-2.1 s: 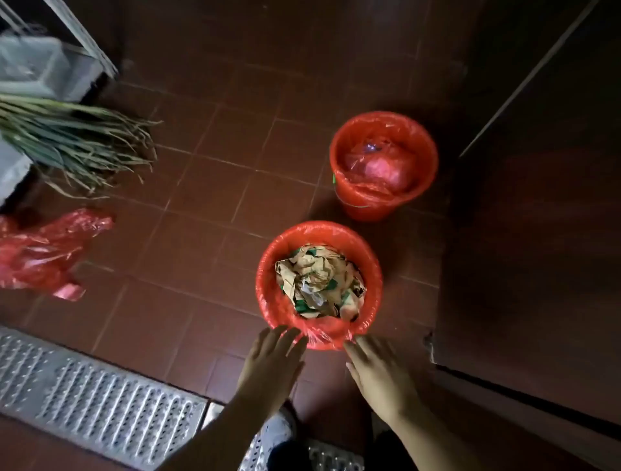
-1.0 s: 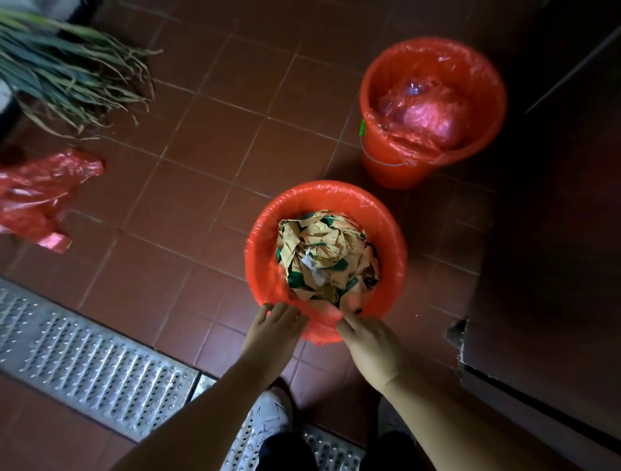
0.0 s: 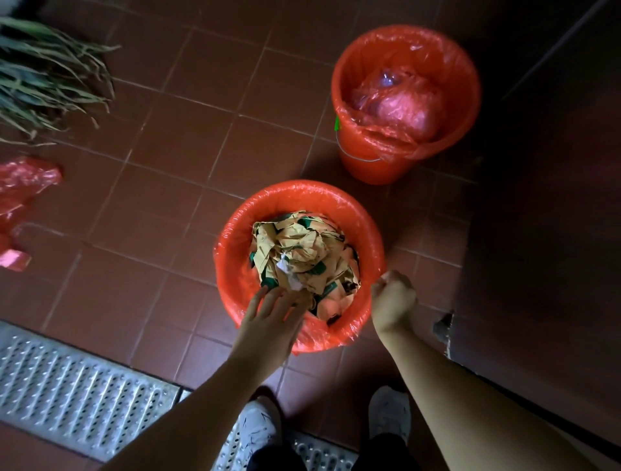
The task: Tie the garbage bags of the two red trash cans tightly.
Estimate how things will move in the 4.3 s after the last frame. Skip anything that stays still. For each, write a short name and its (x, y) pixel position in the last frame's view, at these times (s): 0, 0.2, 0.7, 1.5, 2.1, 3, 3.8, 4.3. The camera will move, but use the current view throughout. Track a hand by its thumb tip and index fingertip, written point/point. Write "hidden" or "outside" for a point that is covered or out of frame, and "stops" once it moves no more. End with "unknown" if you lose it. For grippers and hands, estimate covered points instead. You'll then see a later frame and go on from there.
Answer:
red garbage bag with paper scraps: (303, 264) (292, 264) (290, 284) (286, 288) (285, 291) (278, 289) (266, 292) (269, 298)
left hand: (300, 318)/(304, 300) (301, 318)/(304, 301) (256, 313)/(257, 289) (219, 334)/(212, 297) (235, 334)/(233, 308) (222, 296)/(211, 278) (221, 307)/(224, 303) (211, 304)/(223, 309)
right hand: (384, 281)/(382, 281) (350, 294)/(348, 291) (336, 286)/(338, 286) (338, 267)/(337, 267) (310, 261)/(314, 258) (300, 252)/(301, 248) (278, 269)/(278, 271) (329, 248)/(318, 250)

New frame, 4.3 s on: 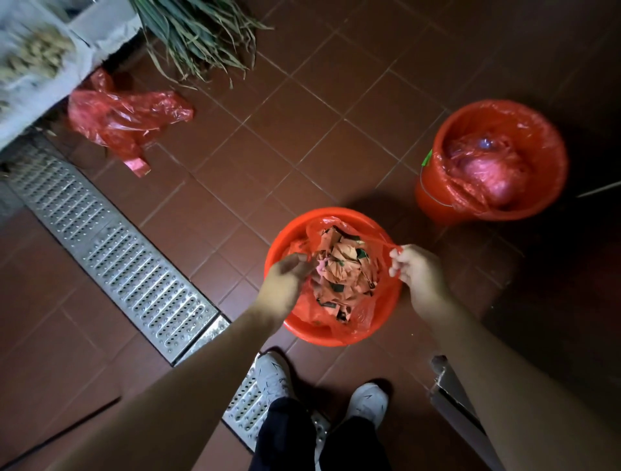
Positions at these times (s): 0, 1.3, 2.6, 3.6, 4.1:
red garbage bag with paper scraps: (342, 276) (347, 285) (369, 274) (460, 273) (457, 291)
left hand: (312, 264)/(317, 270) (364, 289)/(357, 295) (356, 258)/(363, 265) (426, 247)/(447, 252) (463, 274)/(478, 276)
right hand: (396, 261)/(390, 259) (356, 297)/(339, 259) (383, 269)/(396, 215) (472, 258)/(487, 200) (462, 282)/(444, 240)

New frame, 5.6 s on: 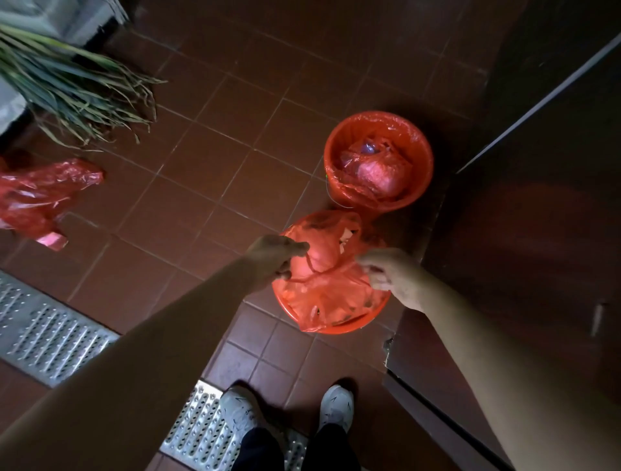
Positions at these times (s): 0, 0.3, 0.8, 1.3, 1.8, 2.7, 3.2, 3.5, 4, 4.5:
left hand: (306, 252)/(298, 256) (269, 251)/(271, 246) (284, 248)/(293, 247) (318, 262)/(322, 264) (286, 270)/(278, 273) (308, 269)/(308, 274) (316, 265)/(322, 240) (320, 248)/(321, 224) (262, 201)/(271, 179) (224, 36)/(241, 26)
right hand: (356, 261)/(368, 266) (365, 290)/(374, 303) (372, 252)/(366, 258) (320, 282)/(307, 267) (348, 289)/(360, 289) (373, 280)/(379, 297) (375, 271)/(371, 266) (378, 250)/(374, 249) (328, 213)/(332, 209) (274, 63)/(280, 69)

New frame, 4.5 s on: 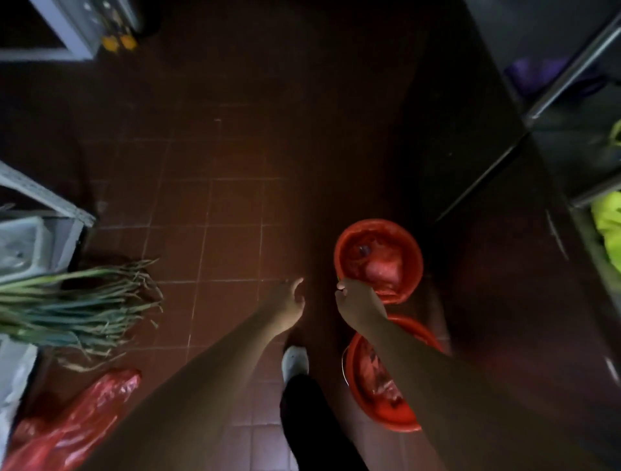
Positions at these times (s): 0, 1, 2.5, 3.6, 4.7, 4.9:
left hand: (303, 293)/(301, 273) (339, 189)/(355, 185) (342, 245)/(340, 244) (349, 251)/(352, 252) (373, 229)/(380, 228) (375, 224)/(381, 219)
right hand: (340, 291)/(337, 285) (359, 229)/(367, 228) (338, 264)/(336, 265) (344, 272)/(344, 271) (380, 295)/(388, 303) (381, 298)/(380, 299)

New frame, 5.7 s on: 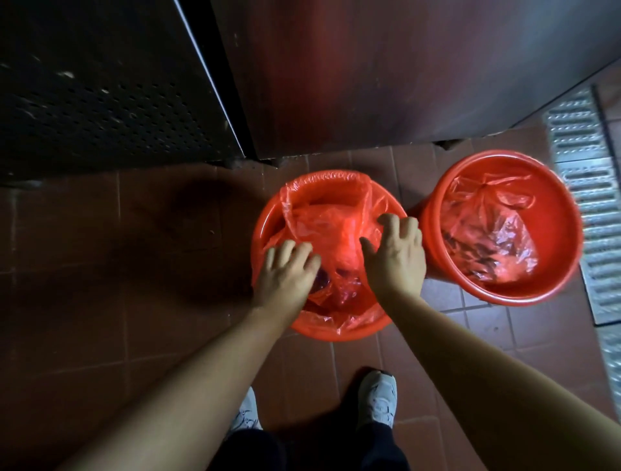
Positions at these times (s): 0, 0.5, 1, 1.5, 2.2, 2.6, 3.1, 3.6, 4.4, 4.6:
red garbage bag with pink waste: (335, 248) (328, 251) (349, 250) (359, 267) (351, 263) (355, 269) (371, 276) (372, 274) (361, 273) (363, 268)
left hand: (307, 271)/(314, 260) (281, 260)/(275, 249) (319, 237)/(328, 234) (339, 264)/(354, 242) (310, 258)/(292, 271) (245, 246)/(237, 253) (319, 252)/(355, 238) (368, 265)/(372, 258) (279, 262)/(252, 260) (297, 249)/(291, 251)
right hand: (364, 242)/(382, 222) (380, 228)/(378, 234) (390, 240)/(381, 242) (395, 254)/(356, 210) (372, 278)/(387, 272) (445, 284)/(459, 298) (405, 242)/(374, 236) (353, 285)/(329, 243) (446, 317)/(441, 303) (438, 304)/(444, 306)

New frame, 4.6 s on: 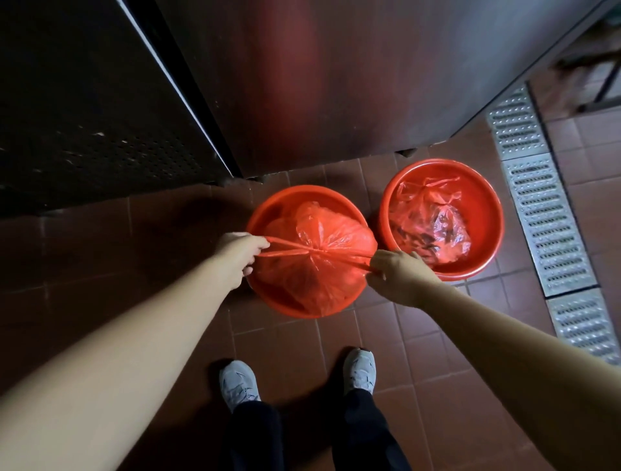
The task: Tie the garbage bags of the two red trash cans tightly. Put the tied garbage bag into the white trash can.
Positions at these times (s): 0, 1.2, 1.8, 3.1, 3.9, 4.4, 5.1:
red garbage bag with paper scraps: (430, 221) (430, 221) (430, 221) (537, 195) hidden hidden hidden
red garbage bag with pink waste: (314, 254) (339, 238) (324, 234) (384, 236) outside hidden hidden
left hand: (268, 245)/(263, 246) (370, 221)/(368, 225) (357, 224)/(354, 230) (377, 181)/(368, 199) unknown
right hand: (368, 275)/(374, 277) (452, 212)/(443, 214) (434, 189)/(433, 189) (599, 139)/(593, 143) unknown

